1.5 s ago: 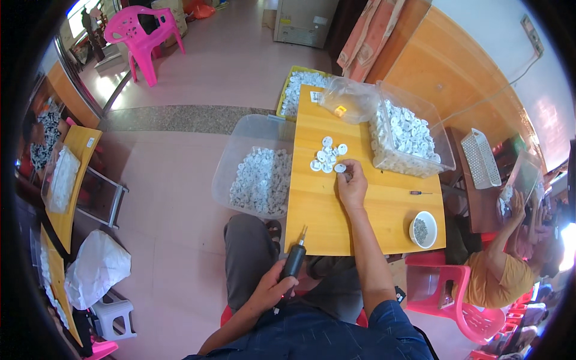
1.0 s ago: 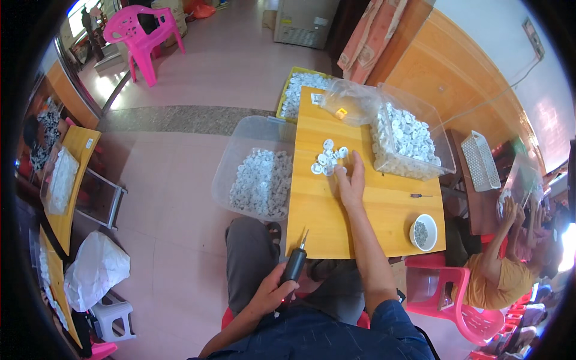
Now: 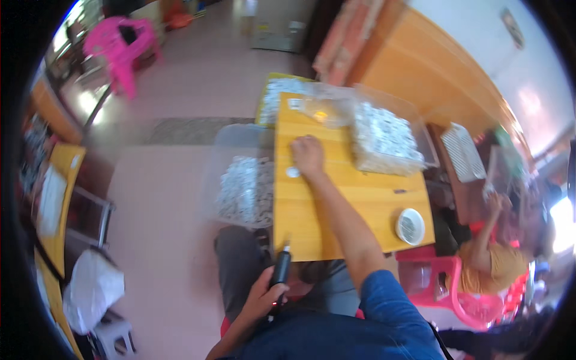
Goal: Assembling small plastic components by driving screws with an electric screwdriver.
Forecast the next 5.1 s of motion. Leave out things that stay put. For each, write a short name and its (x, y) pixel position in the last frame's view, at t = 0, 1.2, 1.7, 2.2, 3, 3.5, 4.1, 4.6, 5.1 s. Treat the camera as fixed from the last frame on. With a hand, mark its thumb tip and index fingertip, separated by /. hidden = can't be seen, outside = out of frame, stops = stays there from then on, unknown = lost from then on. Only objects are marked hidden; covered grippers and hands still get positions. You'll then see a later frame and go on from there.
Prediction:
black electric screwdriver: (281, 270) (277, 272) (277, 271) (277, 270) (282, 273) (288, 275) (287, 258) (295, 236) (295, 226)
bunch of white plastic discs: (295, 160) (282, 152) (281, 148) hidden hidden hidden hidden hidden hidden
left hand: (282, 288)/(284, 270) (277, 286)/(279, 270) (283, 287)/(283, 271) (281, 287)/(282, 272) (286, 289)/(283, 267) (291, 290)/(290, 271) (290, 274)/(287, 258) (298, 250)/(295, 235) (298, 239)/(295, 230)
right hand: (293, 144)/(295, 144) (275, 156)/(285, 145) (277, 152)/(282, 147) (258, 155)/(261, 140) (359, 189)/(358, 182) (413, 318)/(413, 309) unknown

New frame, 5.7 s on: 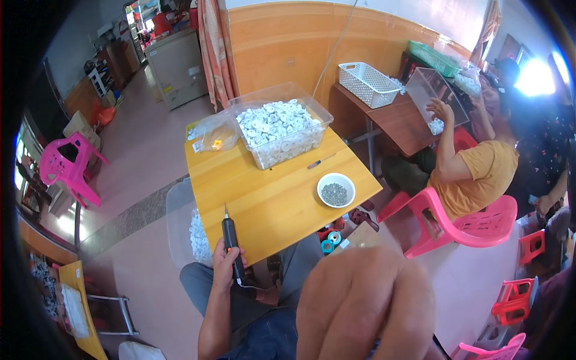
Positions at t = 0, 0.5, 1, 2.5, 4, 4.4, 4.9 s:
right hand: outside (326, 316)/(327, 298) (261, 118)/(261, 114) (280, 145)/(283, 134) (281, 146)/(286, 131) (274, 148)/(286, 138) (281, 145)/(286, 134)

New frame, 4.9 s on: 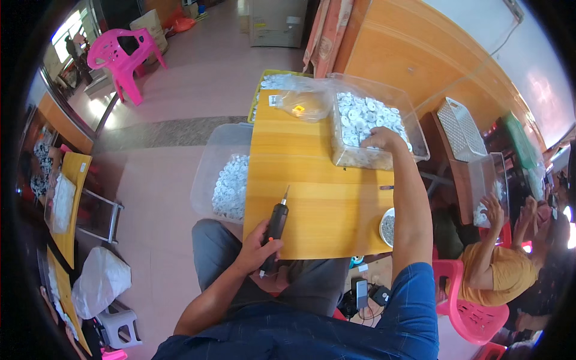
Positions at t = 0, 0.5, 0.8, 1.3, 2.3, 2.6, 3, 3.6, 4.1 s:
bunch of white plastic discs: hidden (386, 114) (388, 110) (348, 181) (331, 198) (335, 202) stops
right hand: (362, 147)/(370, 136) (372, 123)/(382, 118) (374, 111)/(384, 107) (334, 180)/(345, 178) (328, 196)/(339, 187) (350, 180)/(360, 170) (381, 120)/(394, 108) (370, 153)/(373, 149) (364, 154)/(370, 148)

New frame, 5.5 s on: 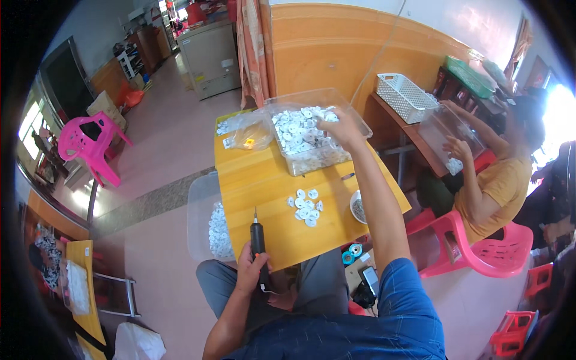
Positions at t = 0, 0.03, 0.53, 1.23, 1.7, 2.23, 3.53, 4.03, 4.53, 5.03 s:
bunch of white plastic discs: (328, 117) (330, 118) (333, 182) (326, 191) (323, 197) (324, 194) (318, 204) stops
right hand: (321, 126)/(324, 117) (322, 129)/(324, 120) (325, 186)/(331, 179) (320, 196)/(330, 186) (317, 198)/(325, 190) (318, 193)/(327, 182) (371, 202)/(371, 200) stops

